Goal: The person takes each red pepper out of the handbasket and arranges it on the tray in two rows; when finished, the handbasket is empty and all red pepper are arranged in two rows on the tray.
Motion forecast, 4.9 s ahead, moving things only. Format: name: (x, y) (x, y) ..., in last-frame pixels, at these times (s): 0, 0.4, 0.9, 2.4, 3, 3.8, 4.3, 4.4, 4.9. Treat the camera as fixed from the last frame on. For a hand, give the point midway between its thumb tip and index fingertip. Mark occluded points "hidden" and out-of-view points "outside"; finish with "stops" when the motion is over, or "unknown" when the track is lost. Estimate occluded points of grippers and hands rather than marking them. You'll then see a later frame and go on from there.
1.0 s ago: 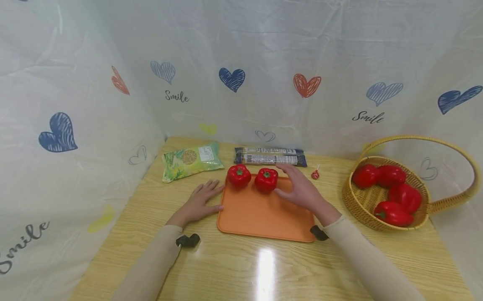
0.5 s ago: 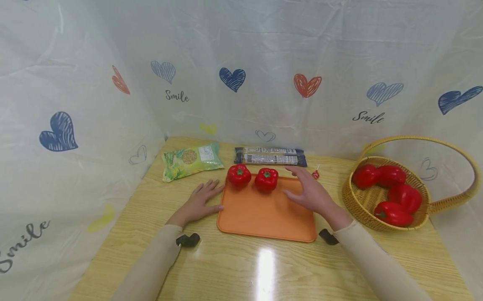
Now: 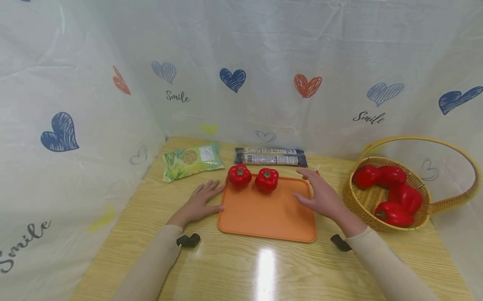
right hand: (294, 183) (304, 186) (316, 189) (375, 201) (386, 211) (385, 211) (382, 209) stops

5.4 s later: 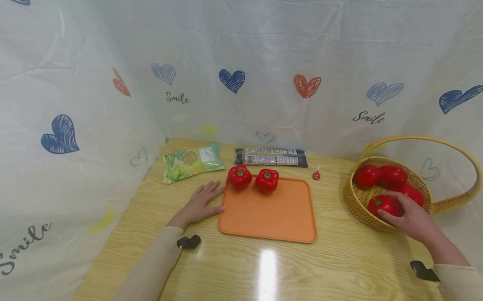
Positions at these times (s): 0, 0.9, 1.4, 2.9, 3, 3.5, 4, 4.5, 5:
red bell pepper: (385, 207) (384, 203) (383, 202) (376, 194) (375, 193) (370, 190) (361, 190) (347, 194) (332, 195)
right hand: (381, 206) (385, 200) (385, 200) (382, 195) (381, 194) (376, 191) (366, 191) (354, 194) (337, 194)

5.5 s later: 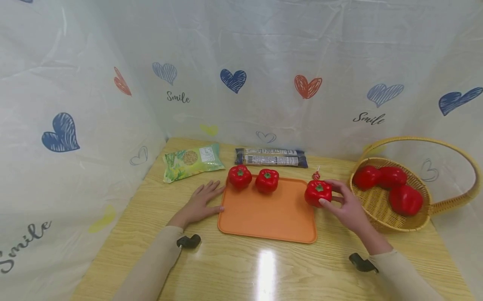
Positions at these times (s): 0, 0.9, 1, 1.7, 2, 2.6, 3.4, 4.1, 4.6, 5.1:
red bell pepper: (318, 193) (302, 187) (300, 188) (297, 185) stops
right hand: (322, 192) (305, 186) (303, 185) (301, 182) (301, 182) (301, 183) (303, 184) (313, 185) (324, 186) (341, 187)

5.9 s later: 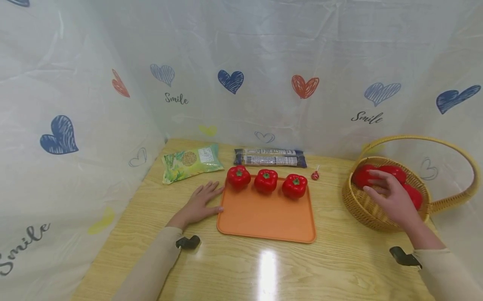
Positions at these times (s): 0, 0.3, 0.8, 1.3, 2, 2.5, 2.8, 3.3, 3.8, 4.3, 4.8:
red bell pepper: (365, 176) (365, 176) (365, 176) (365, 176) (365, 180) (366, 185) (369, 191) (369, 192) (370, 194) (371, 196) (374, 198)
right hand: (368, 182) (374, 176) (377, 167) (373, 167) (369, 174) (368, 180) (368, 184) (366, 189) (365, 191) (366, 193) (370, 194)

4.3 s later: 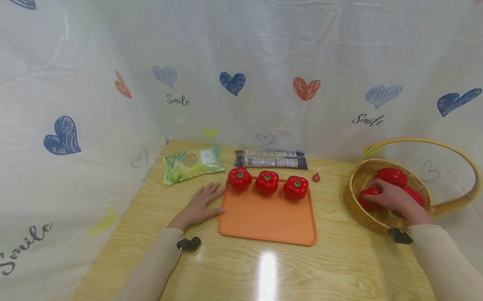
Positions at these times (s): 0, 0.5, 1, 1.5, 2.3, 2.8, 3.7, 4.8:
red bell pepper: (372, 198) (375, 200) (377, 198) (378, 195) (375, 191) (370, 189) (351, 190) (316, 198)
right hand: (367, 195) (371, 196) (375, 194) (379, 190) (378, 188) (372, 186) (353, 191) (317, 199)

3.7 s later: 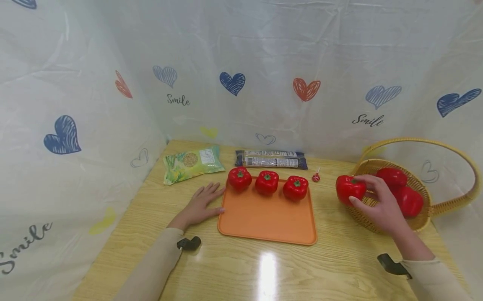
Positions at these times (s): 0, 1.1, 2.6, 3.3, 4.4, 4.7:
red bell pepper: (351, 190) (316, 198) (260, 203) (246, 205) (243, 203) (242, 203)
right hand: (353, 191) (317, 199) (260, 207) (244, 211) (242, 207) (241, 205)

